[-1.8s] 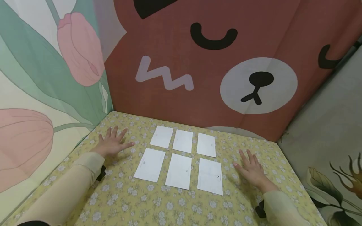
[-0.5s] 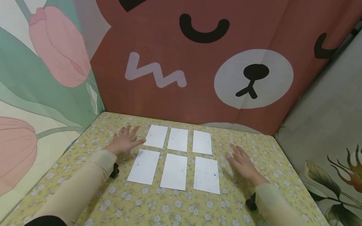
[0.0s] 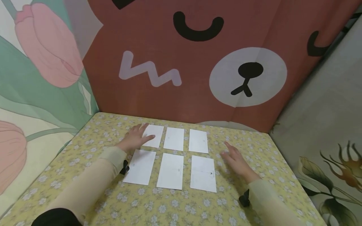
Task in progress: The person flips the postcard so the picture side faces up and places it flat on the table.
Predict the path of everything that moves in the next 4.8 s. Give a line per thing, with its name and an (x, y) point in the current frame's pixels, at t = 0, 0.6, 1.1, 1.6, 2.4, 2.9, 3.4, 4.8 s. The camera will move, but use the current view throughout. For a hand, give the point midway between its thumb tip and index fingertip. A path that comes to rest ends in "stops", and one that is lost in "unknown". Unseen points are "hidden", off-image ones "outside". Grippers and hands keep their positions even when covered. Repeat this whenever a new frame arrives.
blue postcard with white back: (199, 141) (199, 141) (199, 141) (199, 141) (199, 141) (199, 141) (199, 140) (206, 137)
left hand: (153, 129) (166, 124) (182, 119) (190, 120) (190, 123) (189, 124) (194, 127) (201, 127)
right hand: (226, 146) (222, 145) (223, 145) (216, 145) (210, 147) (202, 148) (210, 148) (209, 143)

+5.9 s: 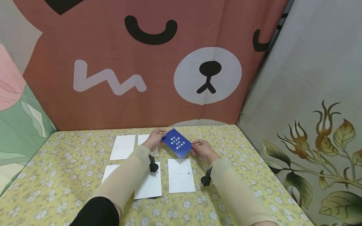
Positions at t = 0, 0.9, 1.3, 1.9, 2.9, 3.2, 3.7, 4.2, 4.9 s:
left hand: (167, 134) (165, 133) (164, 131) (168, 132) (167, 131) (162, 128) (148, 125) (141, 124) (140, 123)
right hand: (193, 145) (192, 145) (190, 148) (190, 151) (187, 153) (188, 152) (165, 141) (155, 139) (159, 145)

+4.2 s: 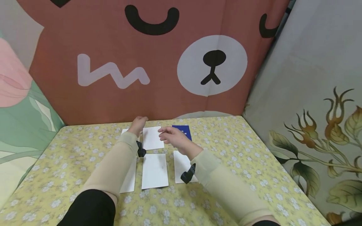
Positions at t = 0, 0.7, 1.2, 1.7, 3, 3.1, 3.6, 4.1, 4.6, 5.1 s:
white postcard with dark text: (153, 138) (153, 138) (153, 138) (153, 138) (154, 133) (153, 133) (154, 133) (155, 130) (156, 122) (158, 122)
left hand: (146, 118) (145, 117) (148, 120) (148, 121) (148, 120) (150, 123) (150, 121) (149, 118) (151, 112) (147, 114)
right hand: (160, 133) (164, 138) (167, 138) (164, 140) (165, 139) (165, 139) (164, 140) (162, 139) (159, 135) (170, 130)

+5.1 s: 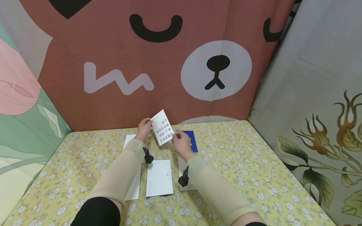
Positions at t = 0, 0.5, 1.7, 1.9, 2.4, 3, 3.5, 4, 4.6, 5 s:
white postcard with dark text: (162, 127) (160, 137) (159, 143) stops
red postcard with white back: (130, 139) (130, 139) (130, 139) (130, 139) (130, 139) (130, 139) (130, 139) (130, 139) (127, 146) (127, 141)
left hand: (151, 119) (151, 124) (154, 131) (154, 131) (146, 128) (133, 130) (126, 129) (128, 130) (128, 131) (134, 131)
right hand: (174, 135) (172, 144) (169, 151) (168, 151) (168, 152) (157, 148) (148, 149) (145, 148) (143, 151) (143, 146)

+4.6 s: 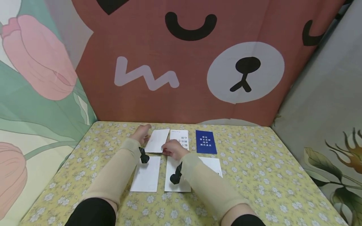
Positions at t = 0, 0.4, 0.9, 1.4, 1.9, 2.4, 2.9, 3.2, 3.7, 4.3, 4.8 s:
red postcard with white back: (157, 141) (156, 136) (160, 134) (160, 133) (164, 134) (158, 134) (153, 139) stops
left hand: (149, 126) (155, 127) (154, 122) (164, 124) (158, 123) (150, 122) (148, 127) (152, 130) (153, 133) (146, 133) (140, 137)
right hand: (163, 147) (163, 142) (166, 142) (160, 144) (164, 140) (169, 143) (165, 147) (163, 147) (160, 149) (161, 148) (162, 145)

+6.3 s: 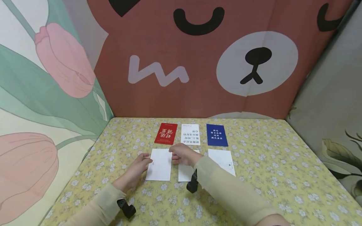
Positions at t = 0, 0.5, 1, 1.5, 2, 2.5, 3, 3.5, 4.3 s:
green postcard with white back: (159, 164) (159, 164) (159, 163) (160, 160) (160, 160) (155, 148) (153, 145) (153, 151) (155, 156)
left hand: (151, 158) (153, 158) (151, 159) (153, 160) (157, 166) (145, 143) (141, 134) (142, 139) (156, 144)
right hand: (171, 151) (171, 151) (171, 151) (172, 149) (173, 147) (172, 149) (171, 153) (170, 155) (165, 170)

